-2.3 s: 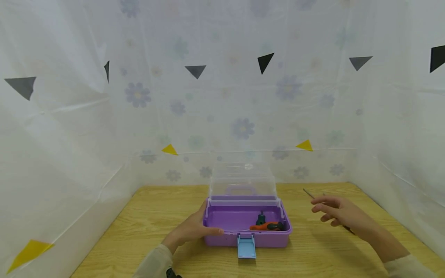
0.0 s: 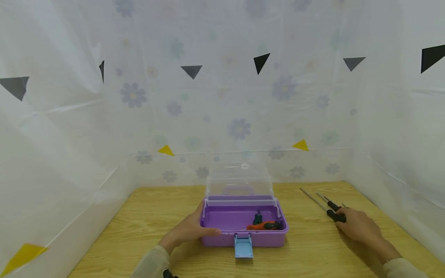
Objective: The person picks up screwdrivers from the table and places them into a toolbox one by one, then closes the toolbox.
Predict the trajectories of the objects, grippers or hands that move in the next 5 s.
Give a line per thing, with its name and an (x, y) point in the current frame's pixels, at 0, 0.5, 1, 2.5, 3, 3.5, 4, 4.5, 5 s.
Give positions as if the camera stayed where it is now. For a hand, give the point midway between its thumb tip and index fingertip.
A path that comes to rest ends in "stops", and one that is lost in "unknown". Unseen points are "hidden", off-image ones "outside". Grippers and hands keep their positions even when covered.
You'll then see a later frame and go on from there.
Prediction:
long screwdriver with black and yellow handle: (330, 214) (332, 210) (332, 204) (333, 197) (334, 194) (332, 190) (316, 187) (296, 191) (278, 202)
right hand: (337, 219) (339, 214) (343, 207) (347, 199) (349, 196) (349, 193) (334, 188) (314, 190) (295, 197)

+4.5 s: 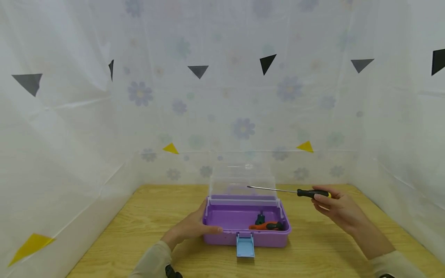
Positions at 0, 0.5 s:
long screwdriver with black and yellow handle: (300, 192) (281, 203)
right hand: (317, 192) (298, 198)

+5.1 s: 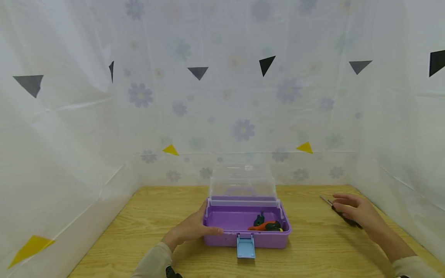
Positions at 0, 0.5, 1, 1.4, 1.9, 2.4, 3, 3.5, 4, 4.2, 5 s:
medium screwdriver with dark green-black handle: (334, 208) (334, 208) (335, 208) (335, 208) (335, 208) (335, 208) (336, 206) (335, 203) (334, 200) (332, 198) (318, 192)
right hand: (334, 200) (340, 203) (344, 210) (342, 215) (342, 217) (346, 215) (349, 210) (353, 207) (352, 206) (351, 204) (340, 196)

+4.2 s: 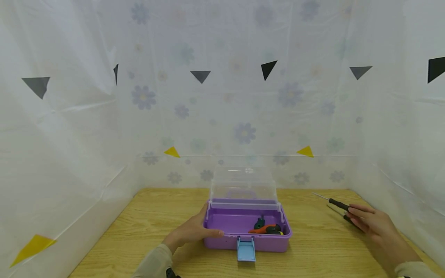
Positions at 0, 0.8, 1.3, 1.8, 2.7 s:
medium screwdriver with dark green-black handle: (332, 202) (318, 195) (310, 193) (300, 191) (279, 188)
right hand: (352, 208) (340, 199) (332, 196) (320, 193) (297, 188)

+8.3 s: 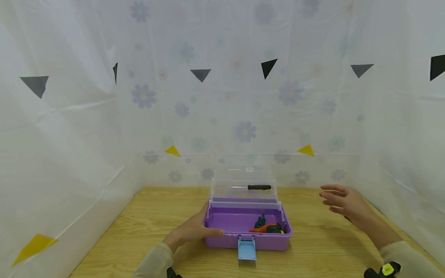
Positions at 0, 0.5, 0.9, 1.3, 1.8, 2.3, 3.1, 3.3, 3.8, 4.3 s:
right hand: (324, 190) (333, 195) (341, 197) (345, 201) (353, 211) (352, 220) (354, 219) (354, 218) (356, 214) (356, 211)

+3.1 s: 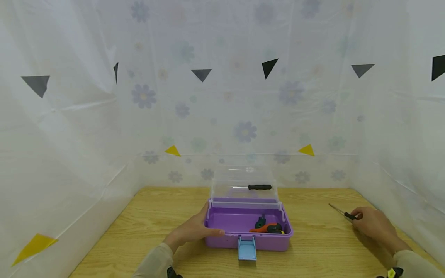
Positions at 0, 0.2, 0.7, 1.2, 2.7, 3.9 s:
thin screwdriver with black handle: (347, 215) (347, 214) (348, 212) (347, 210) (314, 192) (280, 189)
right hand: (355, 219) (355, 218) (357, 214) (357, 211) (327, 193) (291, 188)

